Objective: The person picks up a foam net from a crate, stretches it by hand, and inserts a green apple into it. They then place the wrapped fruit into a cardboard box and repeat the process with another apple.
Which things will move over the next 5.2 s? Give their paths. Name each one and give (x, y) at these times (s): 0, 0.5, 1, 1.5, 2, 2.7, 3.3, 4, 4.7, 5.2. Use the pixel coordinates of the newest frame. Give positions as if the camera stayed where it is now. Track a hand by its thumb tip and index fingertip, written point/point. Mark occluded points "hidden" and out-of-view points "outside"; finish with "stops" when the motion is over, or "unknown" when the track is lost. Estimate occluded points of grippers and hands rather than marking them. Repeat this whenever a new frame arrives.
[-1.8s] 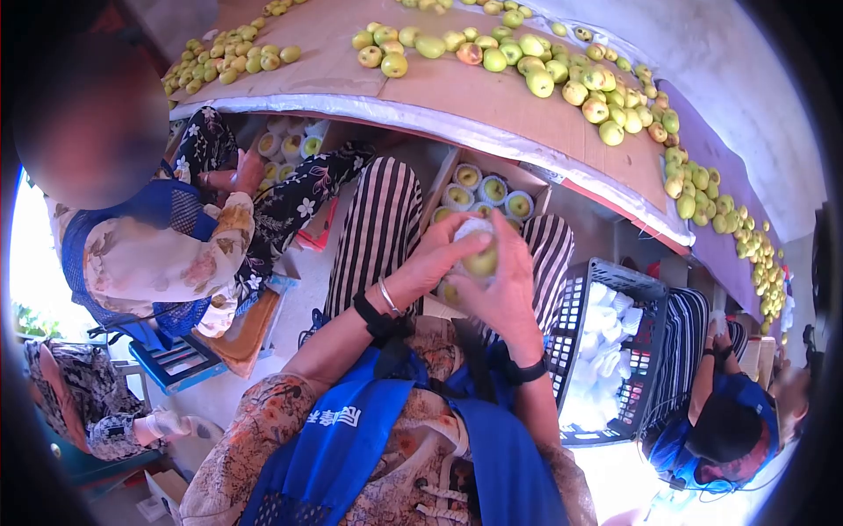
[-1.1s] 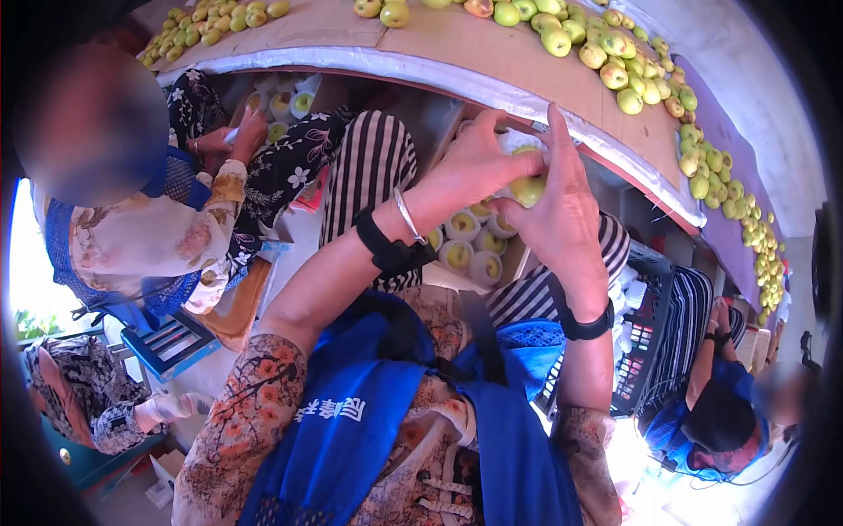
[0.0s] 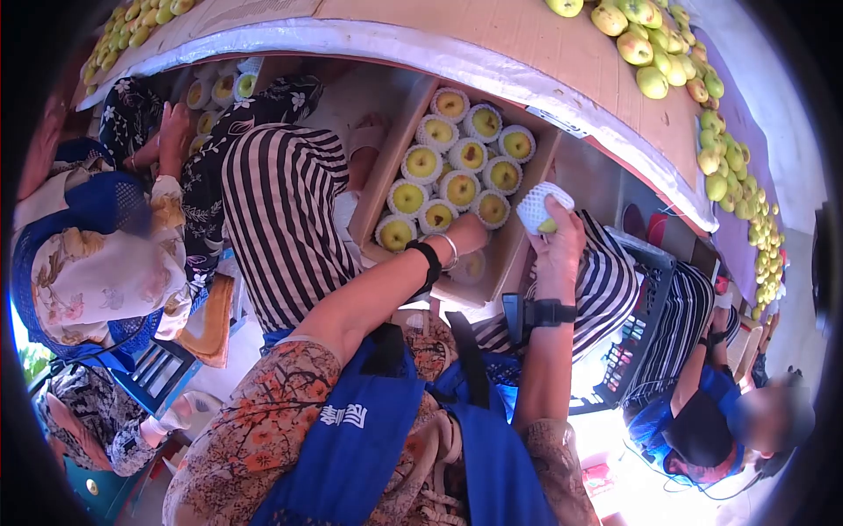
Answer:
green apple in white foam net: (544, 210) (513, 225) (502, 217) (475, 227) (473, 226) (473, 228) (477, 229) stops
left hand: (483, 235)/(482, 230) (480, 220)/(482, 227) (468, 267)/(475, 255) (478, 288)/(473, 273) (482, 298)/(483, 268) (476, 300)/(480, 273) (478, 297)/(479, 278) (475, 301)/(477, 279) (464, 254)/(466, 247) (450, 231)/(459, 223)
right hand: (551, 198)/(555, 197) (506, 215)/(529, 212) (496, 210)/(520, 207) (468, 216)/(488, 224) (466, 216)/(491, 220) (469, 231)/(491, 215) (479, 230)/(490, 217) (472, 232)/(490, 214) (500, 224)/(506, 215) (479, 232)/(483, 222)

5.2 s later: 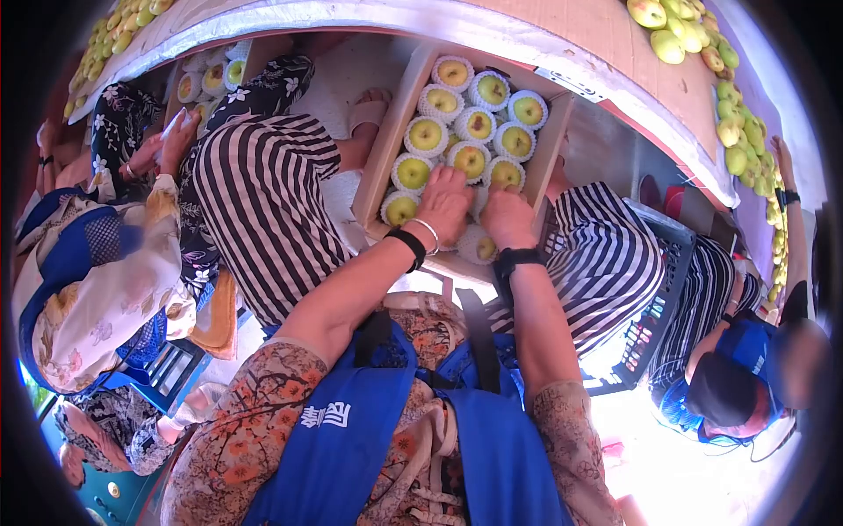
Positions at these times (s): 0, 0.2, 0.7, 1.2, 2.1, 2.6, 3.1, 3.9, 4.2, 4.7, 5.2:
left hand: (459, 207)/(469, 197) (454, 201)/(461, 193) (474, 217)/(485, 194) (474, 203)/(488, 186) (475, 196)/(495, 180) (456, 168)/(464, 154) (455, 212)/(451, 177) unknown
right hand: (490, 206)/(495, 196) (489, 209)/(494, 198) (511, 183)/(518, 173) (516, 190)/(514, 187) (486, 214)/(496, 194) (530, 181)/(536, 179) (599, 205)/(604, 182) (630, 155)/(604, 111) (629, 127)/(594, 93) (625, 91)/(604, 78) (623, 149)/(595, 111)

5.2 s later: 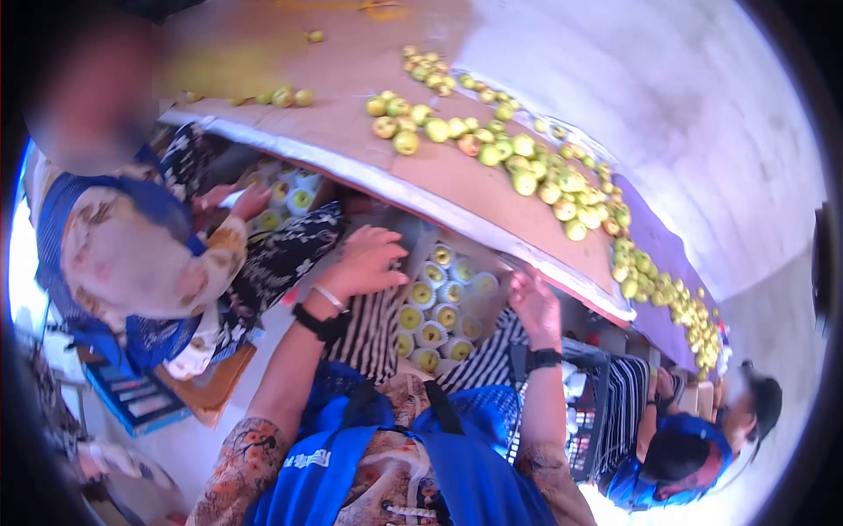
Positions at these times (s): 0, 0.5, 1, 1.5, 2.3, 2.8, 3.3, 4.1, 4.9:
white foam net: hidden hidden hidden hidden (555, 397) (563, 411) (588, 378) (500, 301) (468, 293)
left hand: (401, 280)/(402, 255) (313, 336)/(407, 212) (407, 275)/(401, 243) (420, 276)/(421, 247) (424, 280)/(426, 251) (425, 286)/(427, 252) (473, 315)/(474, 290) (490, 323)/(487, 292) (458, 294)/(457, 289)
right hand: (541, 278)/(529, 266) (551, 293)/(536, 272) (596, 337)/(590, 330) (537, 437)/(536, 443) (552, 396)/(558, 392) (562, 408)/(559, 411) (597, 376)/(592, 370) (496, 295)/(488, 280) (467, 286)/(457, 272)

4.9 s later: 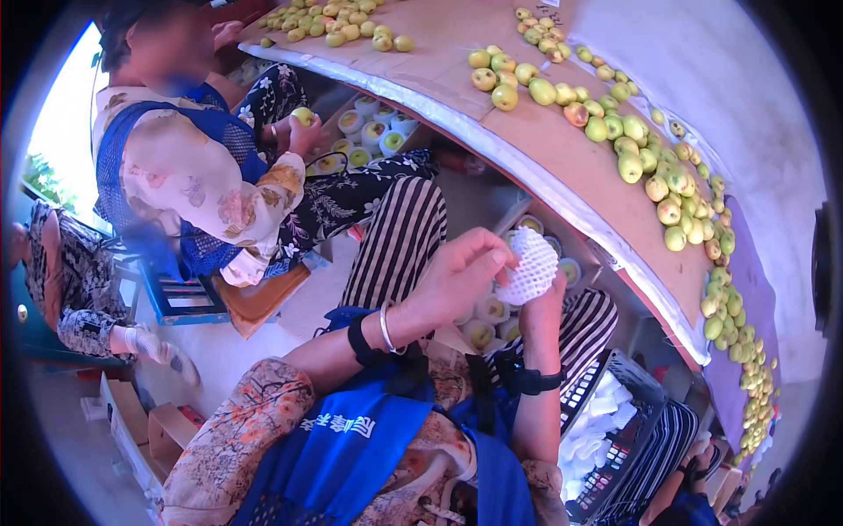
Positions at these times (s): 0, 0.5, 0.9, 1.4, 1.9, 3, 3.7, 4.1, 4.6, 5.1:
white foam net: (527, 266) (516, 268) (504, 255) (503, 266) (497, 262) (502, 253) (434, 95) (544, 305) (582, 297) (573, 320)
left hand: (508, 260)/(510, 255) (512, 273)/(507, 253) (489, 252)/(487, 243) (495, 267)/(497, 241) (488, 262)/(488, 239) (484, 234)/(475, 219) (388, 53)/(387, 47) (570, 279)/(579, 251) (569, 312)/(585, 257) (592, 323)/(586, 313)
right hand: (530, 260)/(524, 241) (510, 263)/(516, 243) (531, 260)/(519, 248) (516, 273)/(515, 261) (521, 270)/(517, 261) (508, 280)/(513, 270) (537, 287)/(542, 275) (565, 286)/(579, 241) (569, 314)/(560, 306) (528, 347)/(547, 288)

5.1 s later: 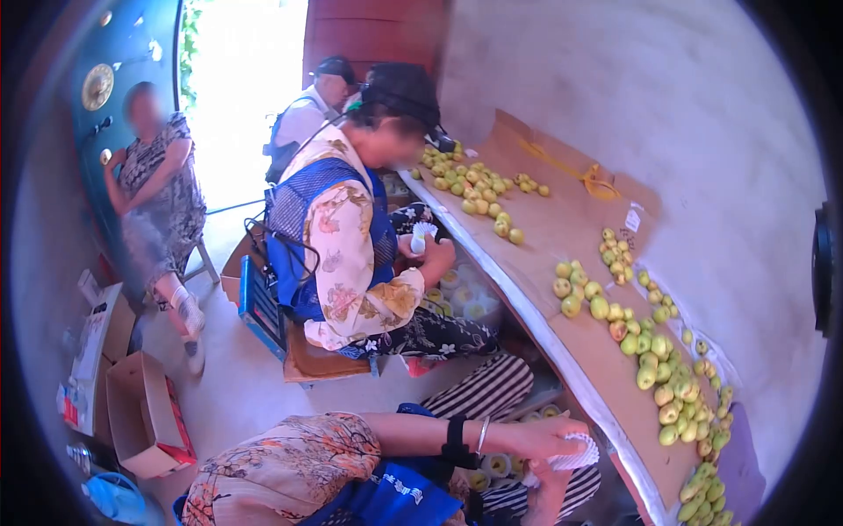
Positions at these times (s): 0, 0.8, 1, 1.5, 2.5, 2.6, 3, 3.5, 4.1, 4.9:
white foam net: (569, 451) (558, 440) (581, 444) (559, 379) (589, 360) (593, 357) (603, 350) (594, 345) (601, 351) (605, 355)
green apple: (647, 376) (647, 376) (647, 376) (647, 376) (647, 376) (647, 376) (647, 376) (646, 373) (642, 371) (620, 385)
left hand: (582, 448)/(580, 447) (592, 427)/(588, 441) (630, 419)/(618, 436) (571, 339)/(581, 353) (618, 360)/(617, 372) (606, 337)/(610, 347) (607, 340)/(609, 336) (598, 333)/(600, 334) (604, 346)/(605, 345) (606, 349)/(604, 351)
right hand: (533, 462)/(556, 434) (520, 446)/(527, 439) (552, 435)/(560, 426) (538, 404)/(544, 397) (578, 368)/(581, 363) (577, 368)/(582, 364) (583, 372)/(586, 370) (637, 368)/(659, 374) (653, 369)/(644, 358) (633, 382)/(622, 374)

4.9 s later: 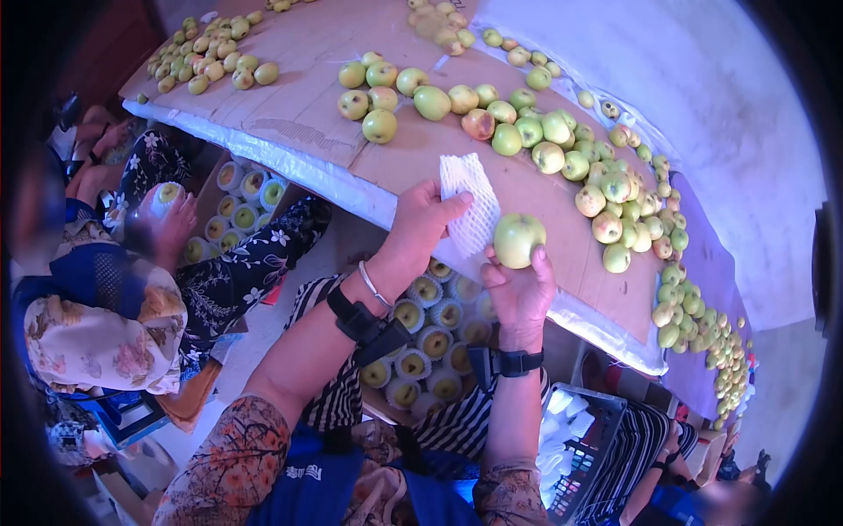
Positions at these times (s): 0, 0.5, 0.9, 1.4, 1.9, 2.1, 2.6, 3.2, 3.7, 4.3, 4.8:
white foam net: (469, 204) (487, 208) (500, 214) (498, 223) (493, 217) (501, 224) (496, 225) (502, 232) (495, 217) (497, 217) (516, 227)
green apple: (519, 241) (524, 253) (532, 256) (529, 252) (509, 259) (524, 253) (507, 248) (508, 249) (494, 227) (495, 226) (508, 240)
left hand: (466, 195)/(466, 192) (455, 188)/(433, 168) (483, 242)/(496, 209) (484, 237)/(490, 212) (488, 232)/(491, 214) (491, 231)/(496, 216) (483, 232)/(483, 225) (498, 260)/(481, 232) (491, 227)/(482, 209) (500, 230)/(489, 197) (509, 250)/(508, 197)
right hand: (544, 249)/(516, 223) (547, 266)/(521, 234) (557, 264)/(528, 238) (552, 265)/(527, 233) (534, 276)/(515, 238) (542, 262)/(528, 234) (488, 263)/(528, 234) (496, 259)/(556, 227) (513, 261)/(560, 237) (510, 257)/(506, 261) (538, 248)/(521, 240)

